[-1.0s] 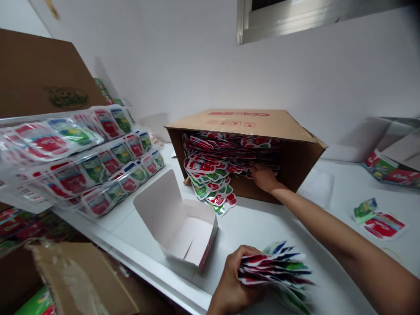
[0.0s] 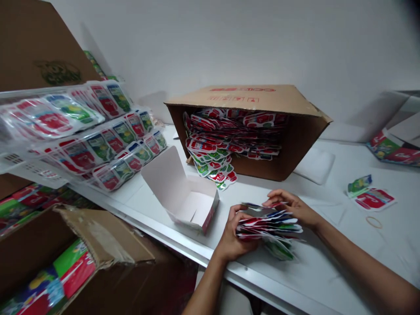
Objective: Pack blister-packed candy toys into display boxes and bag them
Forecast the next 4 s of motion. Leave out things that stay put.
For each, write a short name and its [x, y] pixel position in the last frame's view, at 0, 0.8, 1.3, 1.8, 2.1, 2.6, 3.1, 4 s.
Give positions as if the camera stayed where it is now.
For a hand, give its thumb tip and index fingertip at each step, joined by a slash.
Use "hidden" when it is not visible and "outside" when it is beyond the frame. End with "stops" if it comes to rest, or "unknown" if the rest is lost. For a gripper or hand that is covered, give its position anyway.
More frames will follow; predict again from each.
stack of red and green candy packs: [269, 230] [272, 232] [271, 233] [273, 232] [273, 232] [276, 231] [263, 221] [260, 223]
red and green candy pack: hidden [263, 153] [265, 160] [267, 206] [265, 202] hidden hidden hidden
left hand: [261, 245]/[255, 221] [258, 246]/[256, 225] [257, 246]/[256, 223] [260, 245]/[254, 223] [261, 243]/[255, 223] [263, 244]/[258, 216] [261, 235]/[249, 206] [253, 239]/[248, 214]
right hand: [276, 204]/[271, 201] [262, 158]/[259, 159] [273, 165]/[270, 165] [284, 209]/[280, 209] [280, 204]/[271, 205] [298, 194]/[274, 201] [299, 248]/[276, 203] [232, 174]/[227, 175]

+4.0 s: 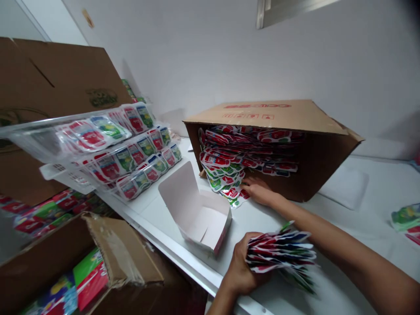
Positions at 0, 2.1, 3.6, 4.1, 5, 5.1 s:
stack of red and green candy packs: [281, 253] [290, 261] [289, 255] [288, 253] [286, 244] [285, 242]
left hand: [273, 271]/[267, 239] [285, 282]/[274, 242] [284, 282]/[274, 240] [285, 281]/[273, 240] [275, 265]/[269, 236] [275, 261]/[268, 235]
right hand: [247, 190]/[242, 191] [250, 192]/[248, 195] [249, 197]/[251, 202] unknown

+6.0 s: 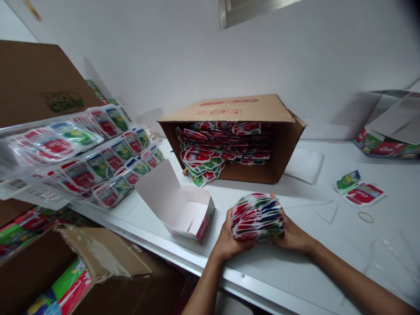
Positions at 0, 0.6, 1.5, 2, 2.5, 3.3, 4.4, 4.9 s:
left hand: [256, 245]/[241, 207] [259, 255]/[236, 202] [258, 248]/[237, 203] [255, 241]/[239, 209] [259, 253]/[242, 207] [252, 249]/[243, 216] [256, 253]/[239, 215] [256, 261]/[235, 209]

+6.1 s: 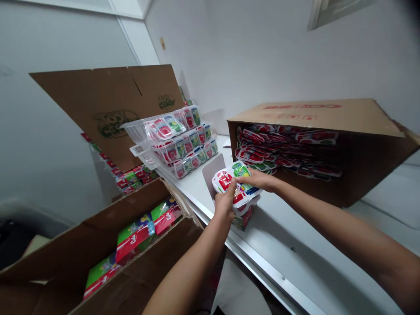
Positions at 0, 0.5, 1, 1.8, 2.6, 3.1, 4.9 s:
stack of red and green candy packs: [236, 185] [231, 191] [230, 196] [234, 201] [253, 218] [271, 214] [277, 215]
small display box with white lid: [238, 214] [238, 214] [232, 213] [233, 214] [248, 228] [270, 233] [273, 226]
small bunch of green candy sticks: hidden hidden hidden [206, 181] [206, 181] [206, 181] [277, 171]
left hand: [237, 177]/[237, 182] [229, 180]/[233, 183] [228, 201]/[229, 201] [219, 197]/[220, 195] [232, 240]/[228, 219] [230, 228]/[242, 225] [222, 173]/[217, 173]

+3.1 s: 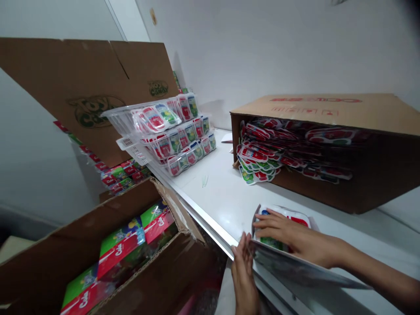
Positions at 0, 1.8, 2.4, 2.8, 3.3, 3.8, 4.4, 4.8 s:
stack of red and green candy packs: [283, 227] [291, 229] [291, 229] [291, 229] [291, 229] [293, 241] [289, 239] [288, 241]
small display box with white lid: [282, 250] [287, 243] [287, 243] [287, 243] [287, 243] [295, 257] [291, 256] [290, 258]
small bunch of green candy sticks: [205, 182] [284, 173] [323, 157] hidden hidden hidden hidden hidden
left hand: [235, 243]/[246, 235] [222, 173]/[217, 172] [343, 174]/[329, 175] [261, 158]/[253, 140] [252, 249]/[244, 195] [274, 273]/[256, 205] [259, 227]/[259, 211] [278, 236]/[259, 209]
right hand: [273, 257]/[253, 238] [285, 176]/[285, 179] [343, 159]/[328, 167] unknown

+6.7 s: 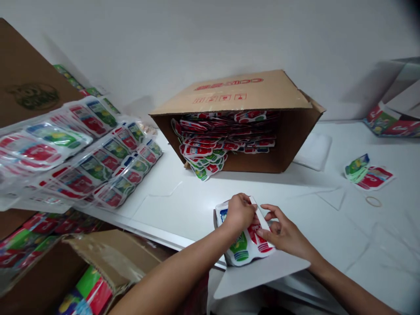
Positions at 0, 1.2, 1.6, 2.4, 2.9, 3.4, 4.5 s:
stack of red and green candy packs: [245, 233] [242, 238] [240, 238] [233, 236] [233, 236] [238, 245] [231, 252]
small display box with white lid: [249, 251] [250, 258] [248, 259] [241, 256] [241, 256] [245, 261] [240, 269]
left hand: [257, 205]/[255, 203] [229, 233]/[217, 219] [220, 233]/[216, 220] [218, 233]/[214, 221] [214, 233]/[214, 223] [218, 246]/[215, 225] [218, 256]/[212, 226]
right hand: [259, 228]/[260, 209] [266, 239]/[246, 233] [258, 248]/[240, 230] [238, 255]/[217, 244] [237, 255]/[218, 244] [215, 239]/[224, 244] [212, 248]/[222, 246]

